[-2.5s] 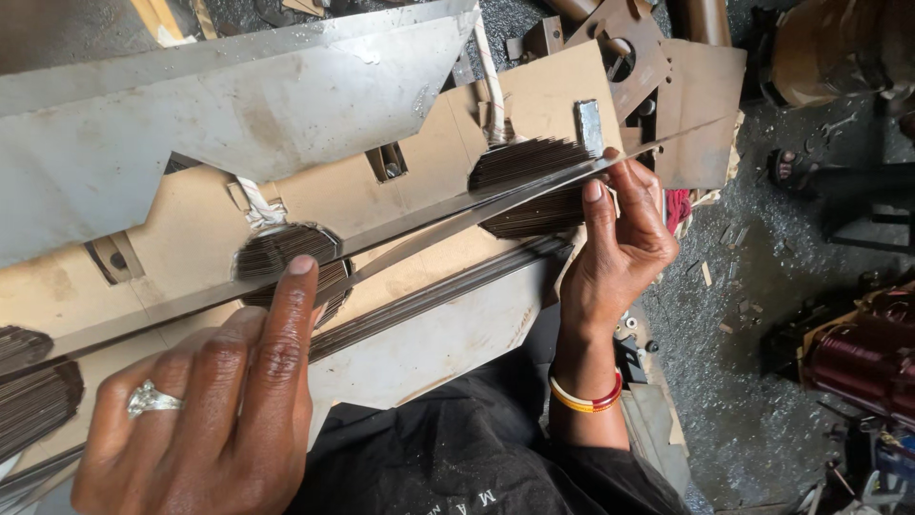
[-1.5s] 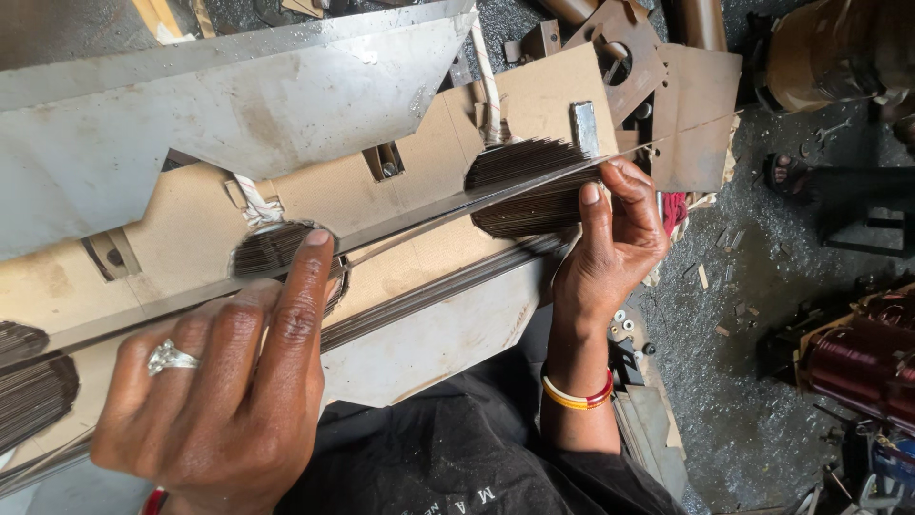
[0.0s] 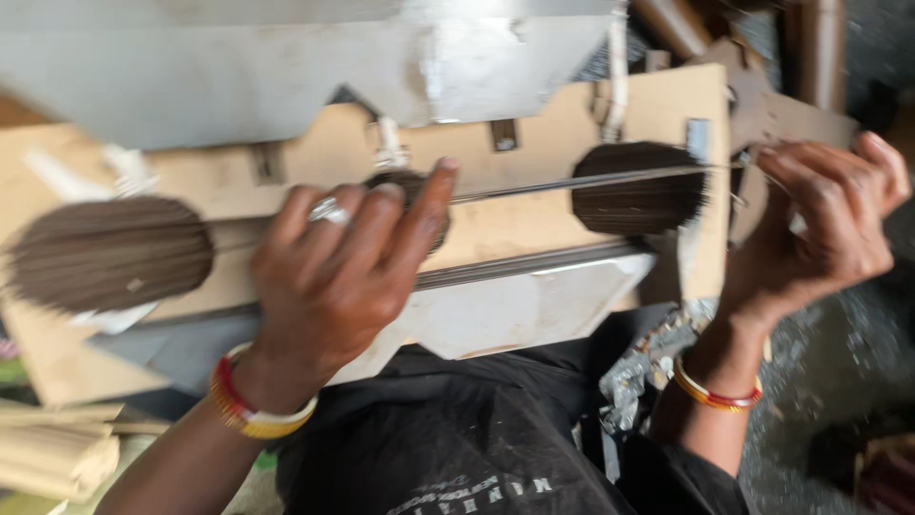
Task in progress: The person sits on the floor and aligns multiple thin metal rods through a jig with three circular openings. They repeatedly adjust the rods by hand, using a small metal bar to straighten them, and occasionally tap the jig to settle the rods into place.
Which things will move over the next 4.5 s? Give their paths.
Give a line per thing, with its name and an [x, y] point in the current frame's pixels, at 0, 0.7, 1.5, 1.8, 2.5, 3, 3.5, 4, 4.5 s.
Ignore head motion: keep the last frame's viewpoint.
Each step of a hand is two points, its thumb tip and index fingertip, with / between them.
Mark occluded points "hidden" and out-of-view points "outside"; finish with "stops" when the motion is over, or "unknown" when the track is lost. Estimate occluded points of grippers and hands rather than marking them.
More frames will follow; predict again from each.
flat metal knife with taped handle: [696, 146] [696, 146] [696, 146] [696, 146] [696, 146] [696, 146] [717, 220] [664, 249] [545, 232]
thin notched steel lamination sheet: [493, 193] [443, 201] [448, 213] [447, 216] [442, 210] [435, 193] [435, 193] [426, 195] [409, 193]
left hand: [437, 192]/[453, 156] [342, 202]/[322, 207] [330, 213]/[323, 212] [320, 210]/[326, 206] [334, 218]/[321, 216] [336, 208]/[319, 203] [339, 209]/[322, 197] [338, 207]/[323, 197] [330, 199]/[326, 191]
right hand: [764, 160]/[757, 155] [759, 171]/[754, 162] [753, 182]/[750, 174] [753, 184]/[748, 174] [745, 179]/[734, 173] [751, 178]/[751, 168] [703, 232]/[728, 203] [607, 257]/[640, 256] [513, 233]/[536, 230]

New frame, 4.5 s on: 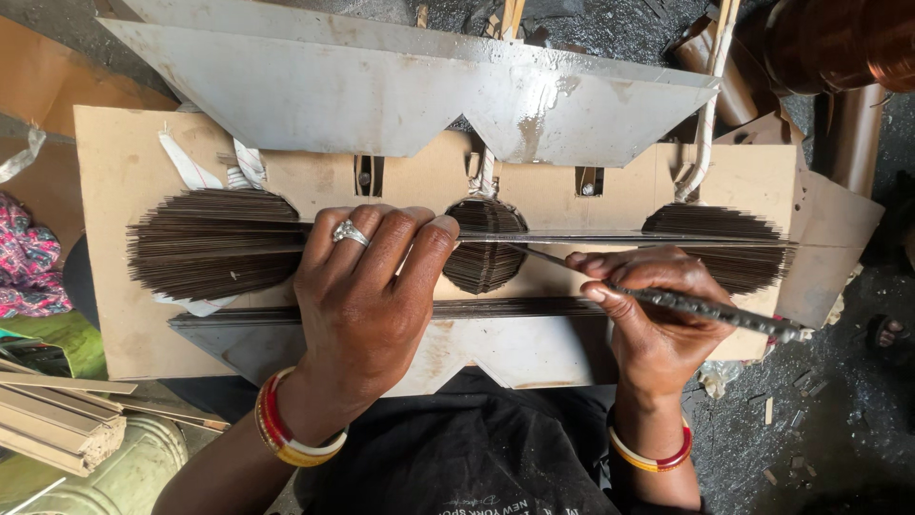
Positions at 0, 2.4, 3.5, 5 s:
flat metal knife with taped handle: [650, 295] hidden [732, 288] [732, 288]
thin notched steel lamination sheet: [522, 237] [487, 200] [496, 209] [484, 219]
left hand: [443, 230]/[446, 224] [338, 199]/[352, 174] [290, 192]/[300, 199] [374, 260]/[358, 223]
right hand: [599, 285]/[623, 285] [723, 126]/[745, 98] [740, 217]/[735, 223] [676, 258]/[683, 245]

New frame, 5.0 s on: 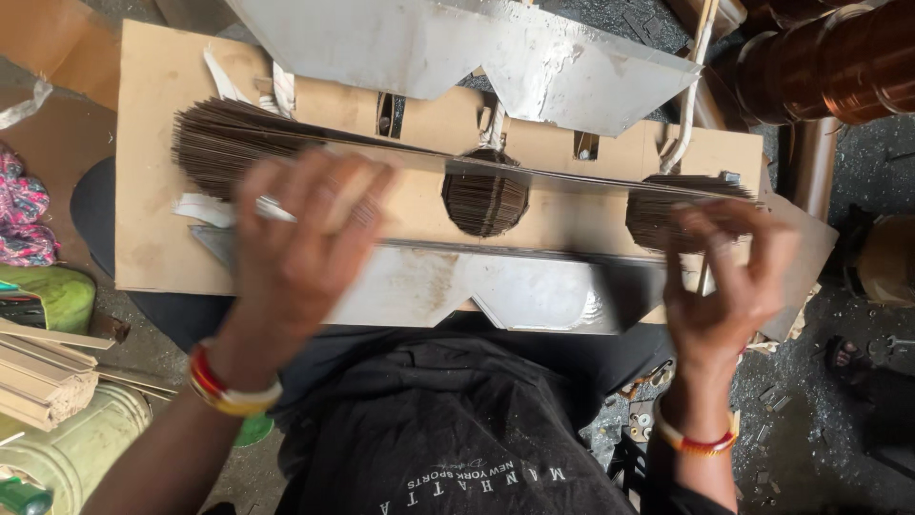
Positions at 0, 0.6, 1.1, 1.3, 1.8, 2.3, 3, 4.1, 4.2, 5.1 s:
thin notched steel lamination sheet: [469, 278] [469, 278] [469, 278] [469, 278] [469, 278] [469, 278] [475, 276] [486, 284] [473, 262] [471, 168]
left hand: [399, 207]/[394, 161] [454, 320]/[441, 249] [406, 261]/[390, 200] [410, 249]/[397, 195] [451, 306]/[440, 231] [457, 322]/[447, 238] [451, 322]/[440, 245] [432, 297]/[439, 273] [365, 271]/[376, 249] [133, 84]/[100, 62]
right hand: [672, 232]/[679, 217] [508, 299]/[514, 236] unknown

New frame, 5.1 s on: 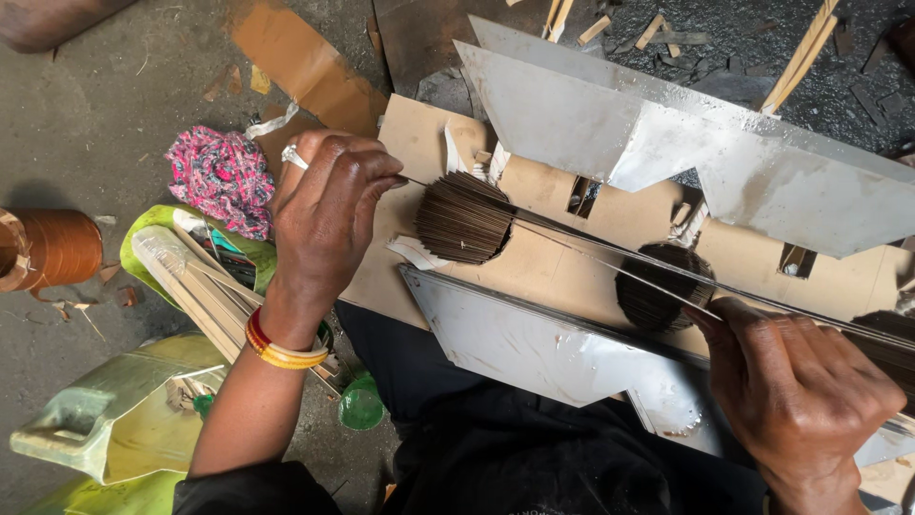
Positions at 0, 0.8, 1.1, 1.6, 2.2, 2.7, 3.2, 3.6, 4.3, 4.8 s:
thin notched steel lamination sheet: [665, 290] [651, 274] [649, 275] [652, 275] [655, 276] [666, 280] hidden hidden hidden hidden
small bunch of notched steel sheets: [622, 365] [622, 365] [622, 365] [622, 365] [622, 365] [629, 386] [650, 416] [705, 134] [703, 156] hidden
stack of notched steel sheets: [695, 146] [695, 146] [695, 146] [695, 146] [695, 146] [695, 146] [695, 146] [692, 149] [686, 155] [638, 385]
left hand: [395, 175]/[384, 165] [406, 206]/[408, 205] [411, 211]/[416, 203] [435, 217]/[445, 216] [451, 223]/[458, 210] [585, 426]/[608, 342] [605, 446]/[635, 369] [637, 186]/[702, 83] [659, 209]/[712, 117] [595, 398]/[663, 396]
right hand: [706, 315]/[732, 302] [773, 306]/[804, 310] [775, 310]/[800, 318] [816, 329]/[809, 316] [809, 330]/[810, 320] [642, 439]/[694, 377] [664, 458]/[743, 412] [698, 203]/[788, 132] [703, 218]/[783, 140] [688, 434]/[750, 415]

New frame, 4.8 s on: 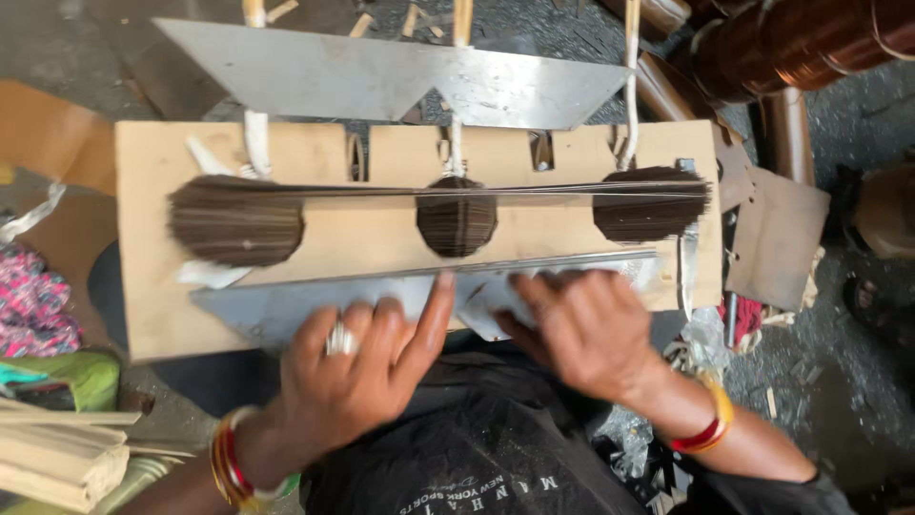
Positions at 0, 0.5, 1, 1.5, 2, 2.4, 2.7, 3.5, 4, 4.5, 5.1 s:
thin notched steel lamination sheet: hidden [461, 306] [543, 201] [557, 197] [503, 193] [499, 193] [497, 191] [459, 188] [450, 186] [449, 189] [446, 195]
left hand: [400, 303]/[443, 271] [390, 335]/[416, 308] [486, 203]/[507, 178] [511, 191]/[527, 171] [463, 187]/[468, 172] [463, 191]/[468, 173] [454, 192]/[457, 176] [349, 182]/[354, 180] [331, 180]/[332, 185] [337, 194]/[331, 198] [445, 343]/[425, 271]
right hand: [498, 304]/[520, 262] [648, 288]/[628, 278] [767, 172]/[760, 165] [767, 185]/[761, 174] [740, 179]/[727, 161] [732, 181]/[724, 159] [728, 165]/[715, 152] [592, 197]/[561, 154] [570, 189]/[525, 174] [561, 195]/[520, 167] [481, 340]/[490, 263]

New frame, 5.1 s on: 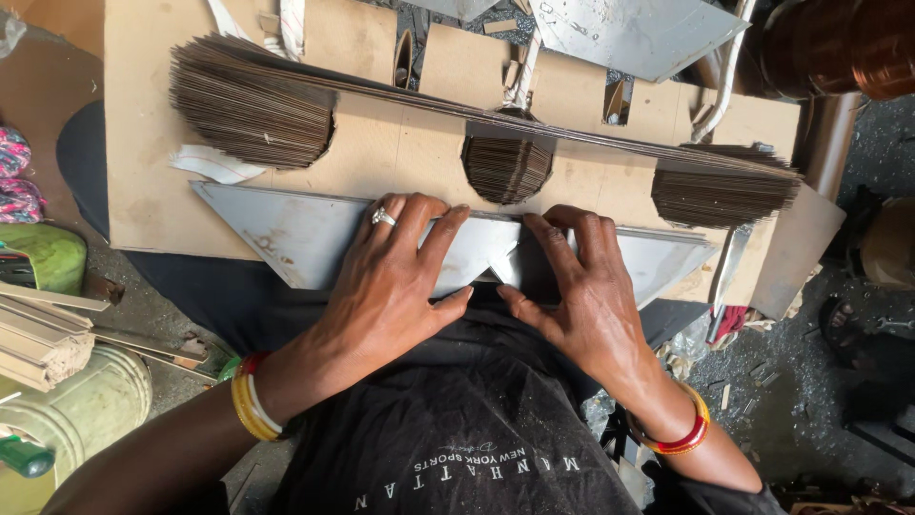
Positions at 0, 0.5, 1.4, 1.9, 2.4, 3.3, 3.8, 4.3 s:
thin notched steel lamination sheet: [483, 237] [487, 237] [490, 143] [485, 127] [473, 101] [486, 111] [492, 114] [538, 126]
left hand: [463, 293]/[460, 210] [469, 302]/[463, 206] [139, 36]/[132, 24] [122, 15]/outside [98, 33]/[107, 28] [153, 94]/[159, 69] [174, 95]/[182, 60] [502, 112]/[508, 101]
right hand: [505, 297]/[533, 215] [511, 290]/[538, 218] [545, 178]/[561, 167] [532, 159]/[545, 138] [547, 138]/[572, 109] [591, 125]/[618, 123] [604, 133]/[620, 138] [592, 135]/[616, 135]

